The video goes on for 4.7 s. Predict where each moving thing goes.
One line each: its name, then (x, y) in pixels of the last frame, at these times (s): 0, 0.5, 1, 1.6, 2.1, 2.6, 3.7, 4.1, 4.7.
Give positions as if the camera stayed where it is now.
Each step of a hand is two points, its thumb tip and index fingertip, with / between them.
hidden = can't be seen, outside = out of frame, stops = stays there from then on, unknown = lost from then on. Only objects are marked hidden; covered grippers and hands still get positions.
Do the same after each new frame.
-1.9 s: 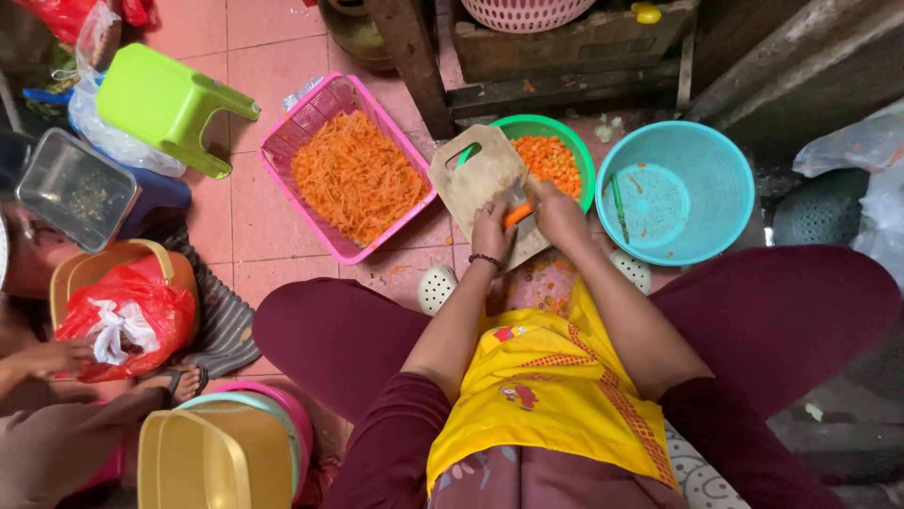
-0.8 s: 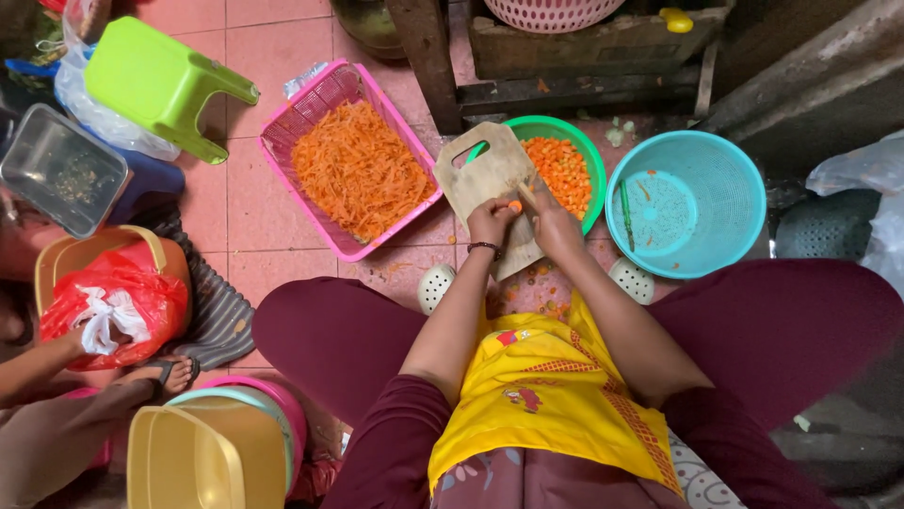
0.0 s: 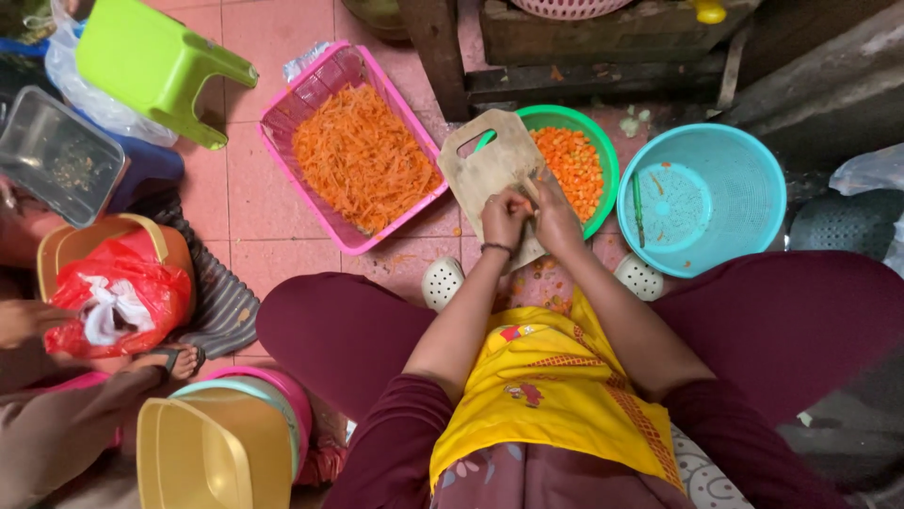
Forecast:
crinkle cutter with wooden handle: (530, 188) (526, 188) (524, 190) (521, 189) (555, 181) (534, 187) (529, 184) (519, 176) (516, 186)
peeled carrot piece: (523, 206) (523, 207) (523, 207) (519, 206) (536, 184) (523, 201) (527, 201) (521, 192) hidden
right hand: (535, 211)/(534, 176) (541, 212)/(534, 186) (528, 211)/(533, 189) (528, 207)/(531, 191) (564, 196)/(568, 180) (552, 205)/(549, 185) (542, 206)/(542, 185) (534, 195)/(531, 169) (525, 204)/(526, 194)

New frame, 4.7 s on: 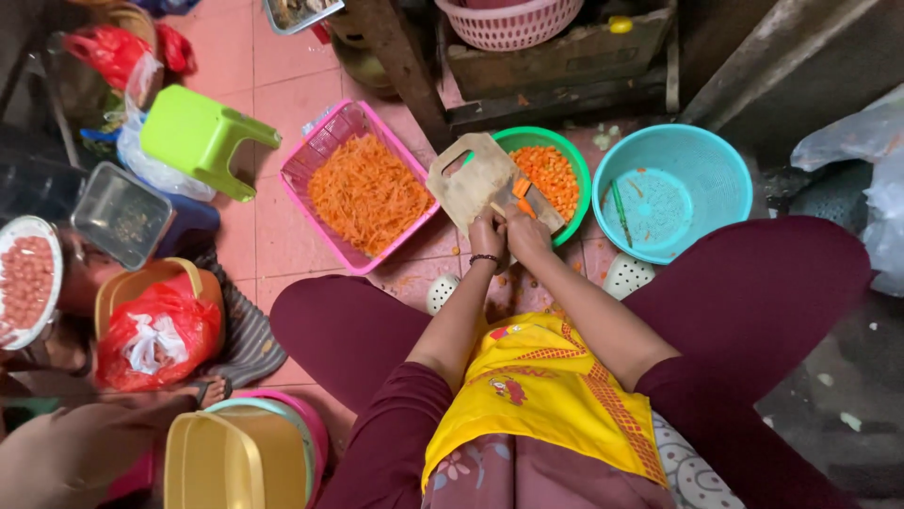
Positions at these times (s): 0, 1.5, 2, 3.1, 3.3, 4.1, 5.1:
crinkle cutter with wooden handle: (500, 211) (518, 189) (508, 200) (501, 202) (498, 208) (532, 196) (533, 205)
peeled carrot piece: hidden (511, 212) (510, 220) (505, 216) (504, 220) (522, 219) (534, 234)
left hand: (505, 226)/(503, 223) (508, 215)/(503, 206) (507, 221)/(505, 213) (505, 218)/(501, 212) (504, 221)/(502, 217) (508, 221)/(518, 205) (525, 237)/(527, 226)
right hand: (510, 226)/(510, 217) (526, 205)/(529, 180) (520, 220)/(522, 208) (511, 219)/(513, 211) (500, 219)/(508, 212) (538, 209)/(546, 194) (540, 216)/(540, 200)

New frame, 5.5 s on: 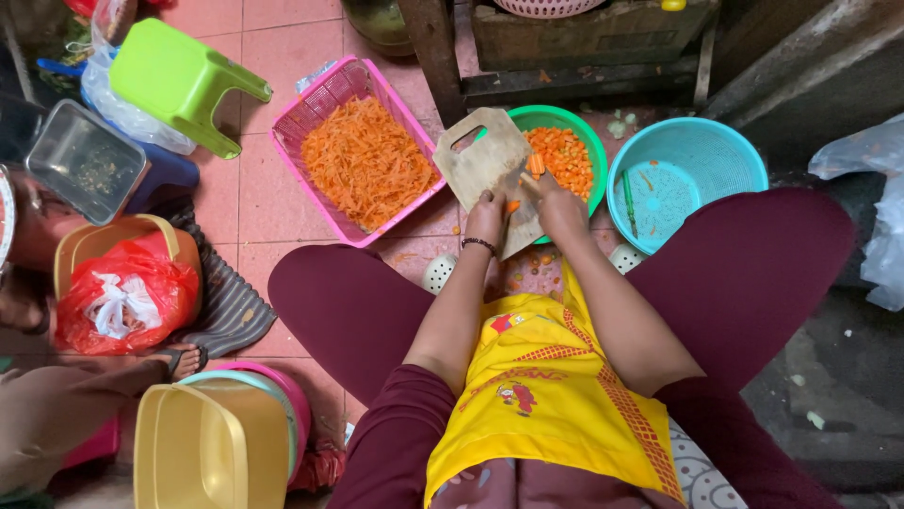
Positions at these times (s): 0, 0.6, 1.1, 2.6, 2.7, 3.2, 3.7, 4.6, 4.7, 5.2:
crinkle cutter with wooden handle: (530, 187) (513, 187) (510, 193) (509, 185) (508, 183) (525, 178) (516, 181) (517, 179) (539, 174) (531, 188)
peeled carrot piece: (513, 206) (511, 204) hidden (507, 200) (508, 195) (509, 192) (514, 195) (509, 195) (523, 196) (538, 179)
left hand: (509, 212)/(501, 205) (511, 211)/(506, 205) (509, 203)/(504, 204) (502, 199)/(502, 197) (502, 196)/(502, 192) (503, 192)/(513, 182) (511, 202)/(507, 196) (498, 190)/(499, 187) (503, 178)/(502, 175) (527, 141)/(517, 127)
right hand: (538, 201)/(537, 186) (529, 207)/(528, 190) (519, 210)/(519, 194) (518, 208)/(524, 190) (514, 204)/(519, 181) (535, 185)/(542, 171) (527, 202)/(529, 187) (530, 188)/(536, 172) (542, 187)/(549, 179) (527, 219)/(527, 212)

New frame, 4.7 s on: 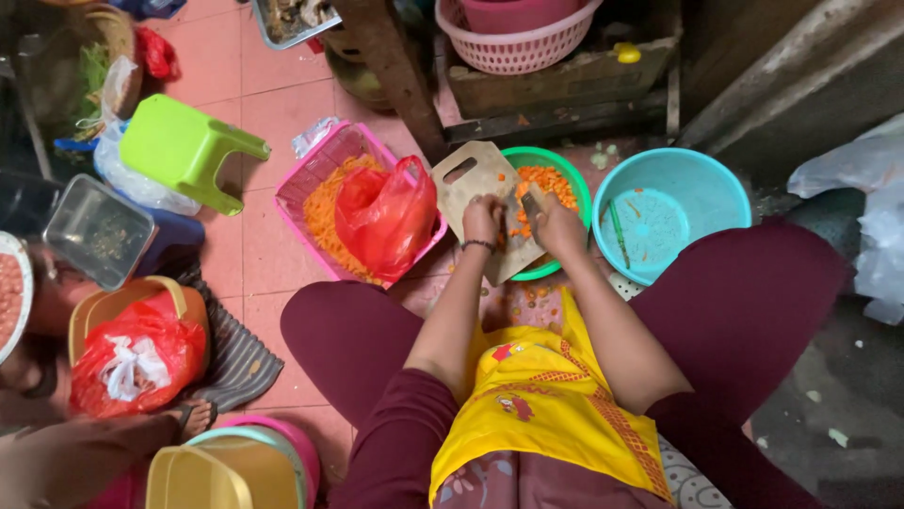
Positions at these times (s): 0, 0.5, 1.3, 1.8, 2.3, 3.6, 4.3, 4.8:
crinkle cutter with wooden handle: (534, 204) (528, 217) (514, 215) (505, 215) (526, 208) (513, 221) (514, 221) (507, 231)
peeled carrot piece: (521, 226) (534, 208) (511, 229) hidden hidden (518, 238) (517, 237) hidden
left hand: (501, 209)/(500, 206) (522, 172)/(511, 160) (505, 234)/(505, 226) (503, 228)/(503, 226) (509, 231)/(517, 223) (519, 240)/(514, 235) (515, 239)/(510, 236) (502, 253)/(460, 256)
right hand: (538, 216)/(545, 208) (527, 247)/(526, 241) (525, 232)/(526, 221) (517, 230)/(516, 223) (533, 220)/(536, 201) (529, 241)/(528, 224) (529, 234)/(530, 226) (516, 236)/(517, 218)

